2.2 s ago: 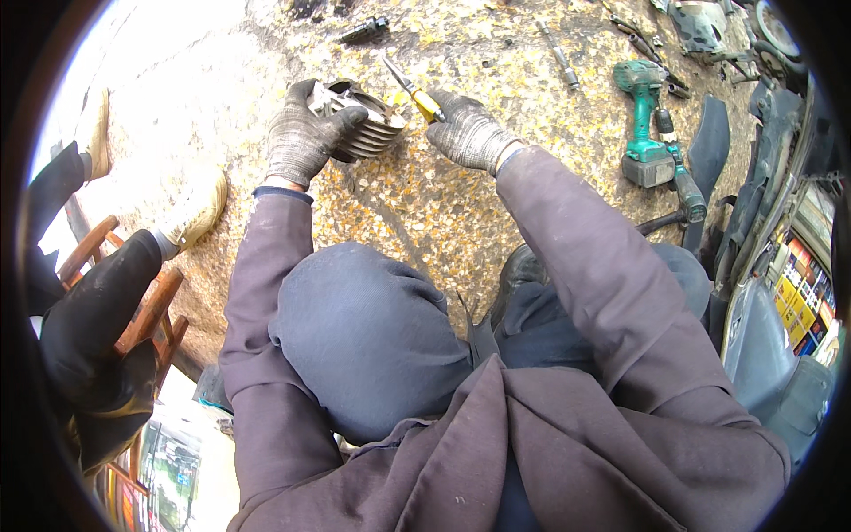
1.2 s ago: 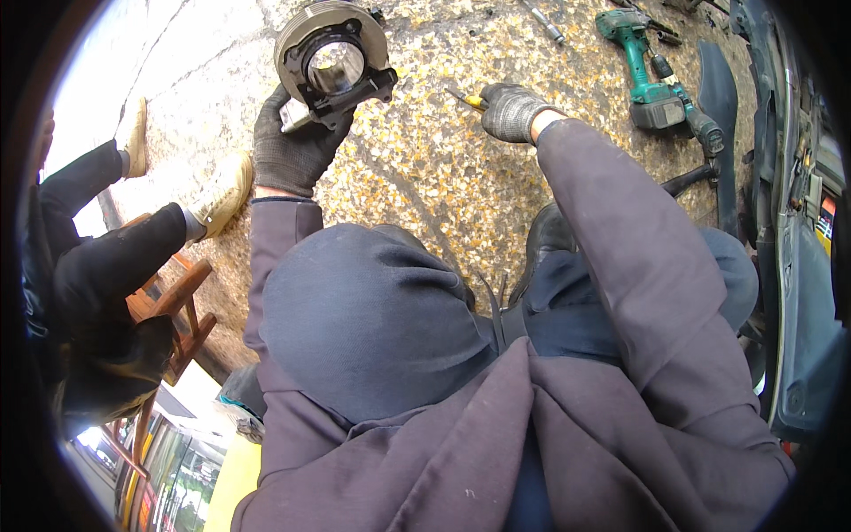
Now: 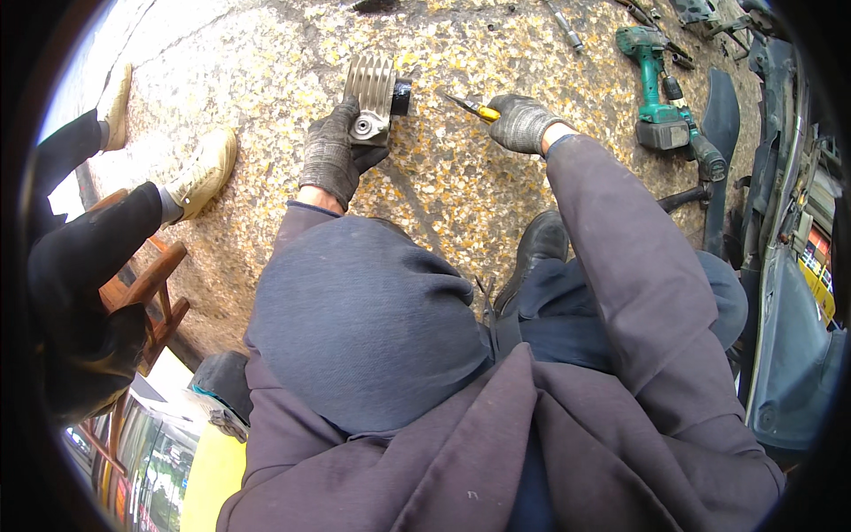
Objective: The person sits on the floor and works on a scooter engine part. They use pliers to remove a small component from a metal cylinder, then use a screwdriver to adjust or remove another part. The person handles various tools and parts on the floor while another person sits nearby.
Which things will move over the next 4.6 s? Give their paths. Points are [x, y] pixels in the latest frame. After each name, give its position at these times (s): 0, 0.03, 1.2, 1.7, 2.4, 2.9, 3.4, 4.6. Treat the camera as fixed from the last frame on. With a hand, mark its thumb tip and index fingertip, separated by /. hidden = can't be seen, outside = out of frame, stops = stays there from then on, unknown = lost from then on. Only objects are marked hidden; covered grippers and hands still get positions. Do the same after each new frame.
finned metal engine cylinder: [374, 97] [377, 98] [372, 99] [376, 96] [410, 114] [456, 127] [458, 124] [465, 124]
yellow-handled needle-nose pliers: [477, 109] [478, 110] [477, 108] [480, 110] [488, 112] [501, 107] [508, 87] [523, 87]
left hand: [351, 98]/[365, 107] [351, 98]/[366, 108] [335, 105]/[340, 101] [339, 101]/[344, 99] [367, 108]/[361, 101] [424, 121]/[414, 106] [426, 118]/[410, 99] [446, 140]/[419, 99]
right hand: [492, 126]/[491, 116] [492, 126]/[491, 116] [490, 128]/[490, 117] [488, 127]/[492, 118] [505, 126]/[503, 117] [500, 117]/[505, 120] [518, 103]/[521, 92] [529, 98]/[539, 100]

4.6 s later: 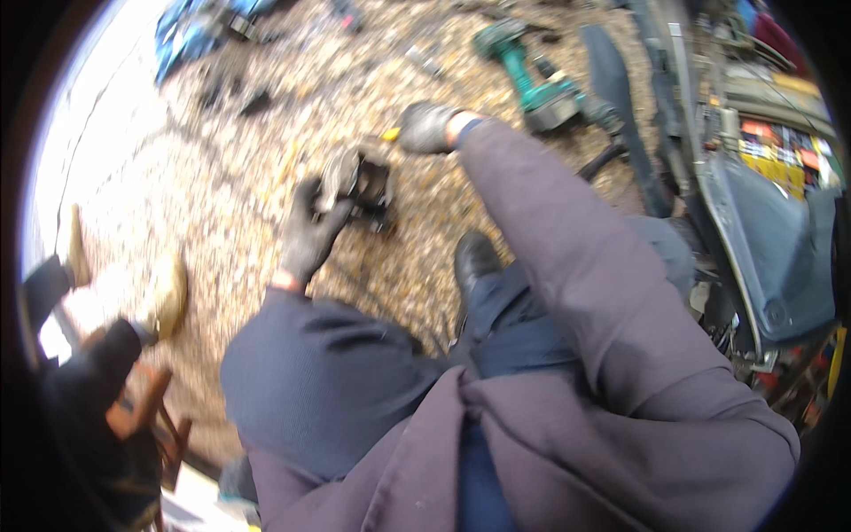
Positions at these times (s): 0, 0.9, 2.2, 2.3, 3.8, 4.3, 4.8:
finned metal engine cylinder: [359, 186] [303, 218] [335, 166] [333, 166] [349, 159] [349, 164] [360, 158]
yellow-handled needle-nose pliers: [392, 134] [482, 168] [492, 166] stops
left hand: [346, 207]/[314, 179] [258, 214]/[281, 217] [306, 197]/[301, 177] [305, 196]/[300, 178] [345, 173]/[338, 129] [353, 176]/[348, 138] [367, 178]/[359, 142]
right hand: [404, 141]/[416, 138] [496, 189]/[499, 184] [504, 205]/[506, 190] [502, 206]/[505, 192] [712, 128]/[712, 128] [703, 127]/[708, 129] [719, 119]/[723, 125]

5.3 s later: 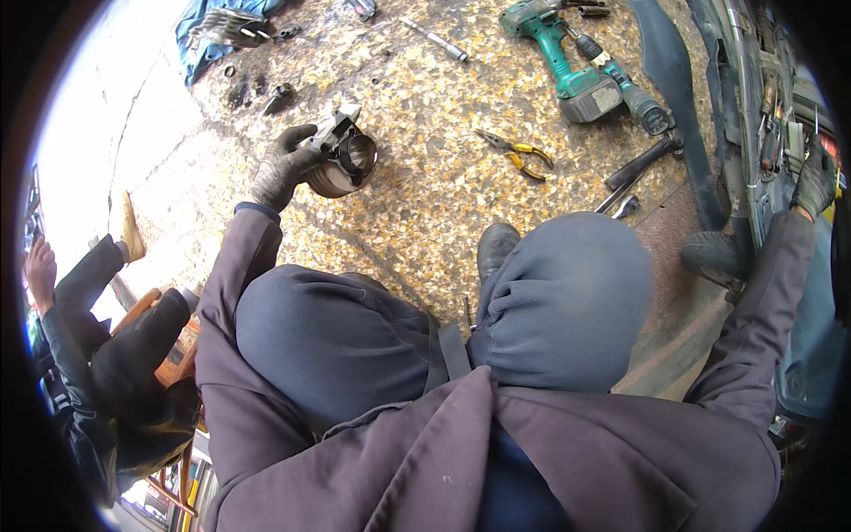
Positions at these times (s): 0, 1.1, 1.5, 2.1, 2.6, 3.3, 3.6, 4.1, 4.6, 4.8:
finned metal engine cylinder: [340, 156] [281, 201] [286, 201] [315, 176] [314, 181] [331, 171] [340, 170] [335, 180] stops
small silver wrench: [815, 128] [256, 229] [263, 242] [294, 62] [765, 139] hidden hidden hidden hidden hidden
left hand: [316, 149]/[315, 131] [223, 243]/[237, 156] [241, 231]/[253, 147] [272, 188]/[267, 149] [308, 180]/[292, 151] [339, 190]/[301, 155] [336, 196]/[303, 165] [287, 297]/[269, 283] [357, 531]/[344, 520] outside
right hand: [810, 139]/[815, 136] [272, 240]/[242, 228] [276, 256]/[263, 244] [314, 107]/[335, 80] [748, 141]/[751, 136] [714, 71]/[714, 56] [535, 47]/[520, 25] [493, 140]/[477, 123] [361, 472]/[358, 421] [262, 519]/[246, 476]

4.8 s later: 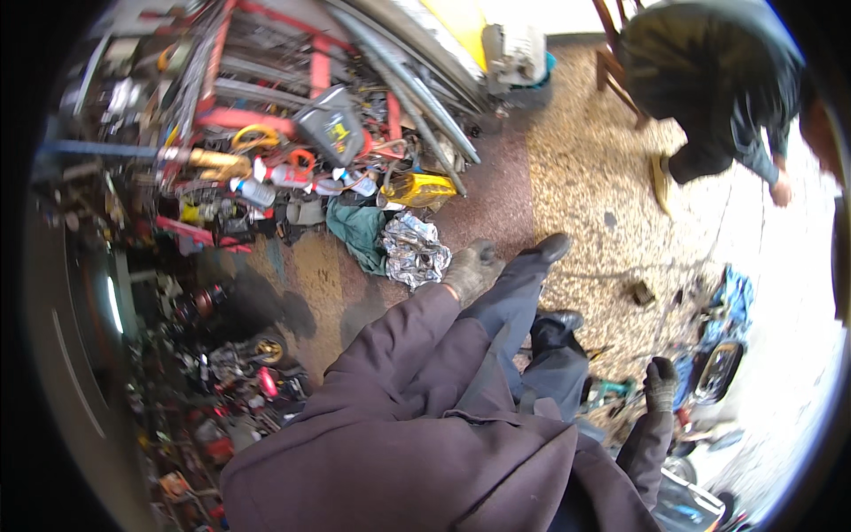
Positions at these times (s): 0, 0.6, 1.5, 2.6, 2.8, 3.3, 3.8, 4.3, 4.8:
long metal screwdriver shaft: hidden hidden hidden [452, 303] [533, 343] [597, 389] [621, 343] [635, 323] [640, 313]
left hand: [502, 265]/[493, 246] [371, 213]/[369, 211] [331, 100]/[331, 94] [419, 262]/[410, 265] [529, 305]/[532, 306] [617, 313]/[629, 291] [634, 310]/[659, 288] [648, 300]/[660, 285] [647, 294]/[655, 282]
right hand: [650, 363]/[652, 359] [579, 301]/[584, 299] [519, 344]/[533, 344] [469, 326]/[476, 309] [535, 373]/[531, 365] [582, 409]/[579, 405] [611, 358]/[608, 354] [626, 338]/[623, 334] [632, 327]/[629, 323]

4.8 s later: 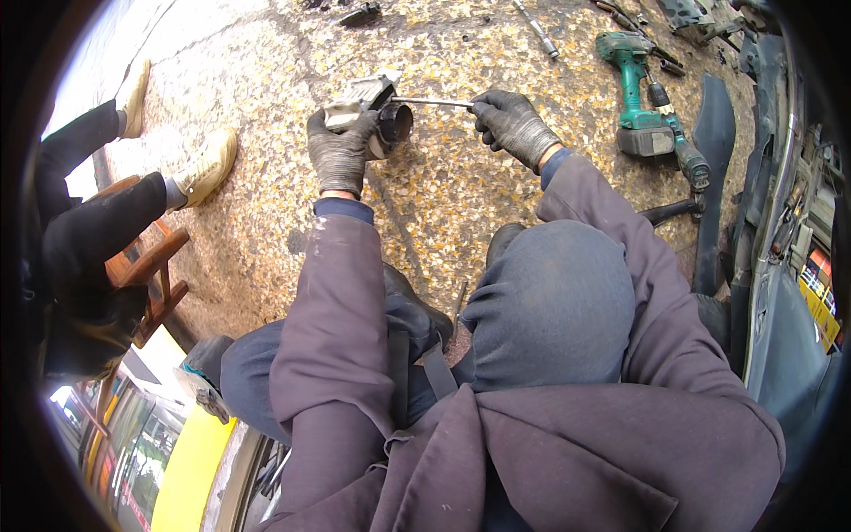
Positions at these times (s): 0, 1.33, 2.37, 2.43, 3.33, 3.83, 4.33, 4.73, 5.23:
finned metal engine cylinder: [372, 114] [388, 113] [397, 176] [397, 175] [391, 163] [398, 164] [405, 165] [411, 166] [407, 179]
long metal screwdriver shaft: [433, 101] [416, 104] [430, 122] [430, 121] [426, 117] [434, 120] [442, 119] [433, 111] [432, 115]
large pliers with orange and black handles: hidden hidden hidden hidden hidden hidden hidden [783, 167] [588, 87]
left hand: [372, 114]/[342, 105] [403, 126]/[375, 89] [403, 143]/[393, 136] [404, 144]/[394, 137] [401, 139]/[392, 133] [400, 138]/[389, 120] [408, 138]/[396, 128] stops
right hand: [475, 107]/[471, 114] [439, 105]/[435, 99] [636, 238]/[643, 240] [631, 242]/[642, 243] [757, 171]/[763, 170] [788, 224]/[788, 225] [814, 221]/[818, 233] [806, 159]/[797, 134] [571, 74]/[570, 74]

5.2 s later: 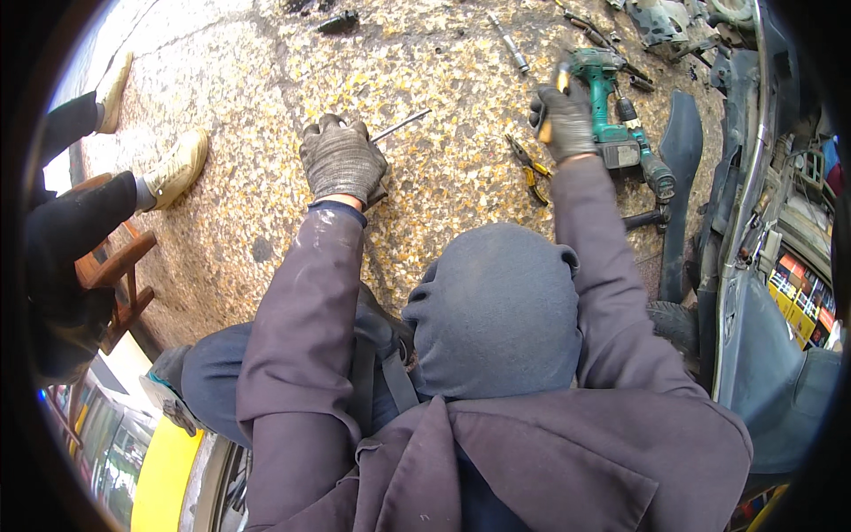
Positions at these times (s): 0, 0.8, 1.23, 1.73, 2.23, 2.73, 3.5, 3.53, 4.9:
finned metal engine cylinder: [372, 189] [369, 175] [367, 166] [368, 126] [371, 83] [371, 83] [371, 83] [371, 83] [376, 79]
long metal screwdriver shaft: [400, 125] [388, 100] [382, 89] [255, 201] [251, 256] [243, 293] [329, 190] [337, 187] hidden
large pliers with orange and black handles: [556, 101] [435, 116] stops
left hand: [370, 144]/[359, 136] [377, 155]/[368, 136] [325, 161]/[308, 141] [181, 330]/[183, 331] [155, 317]/[157, 328] [165, 313]/[167, 325] [195, 287]/[197, 289] [193, 284]/[196, 285] [404, 106]/[336, 63]
right hand: [539, 87]/[539, 88] [410, 130]/[408, 122] [418, 75]/[428, 75] [258, 170]/[265, 160] [248, 247]/[249, 244] [225, 302]/[227, 301] [343, 171]/[356, 163] [354, 168]/[367, 160] unknown

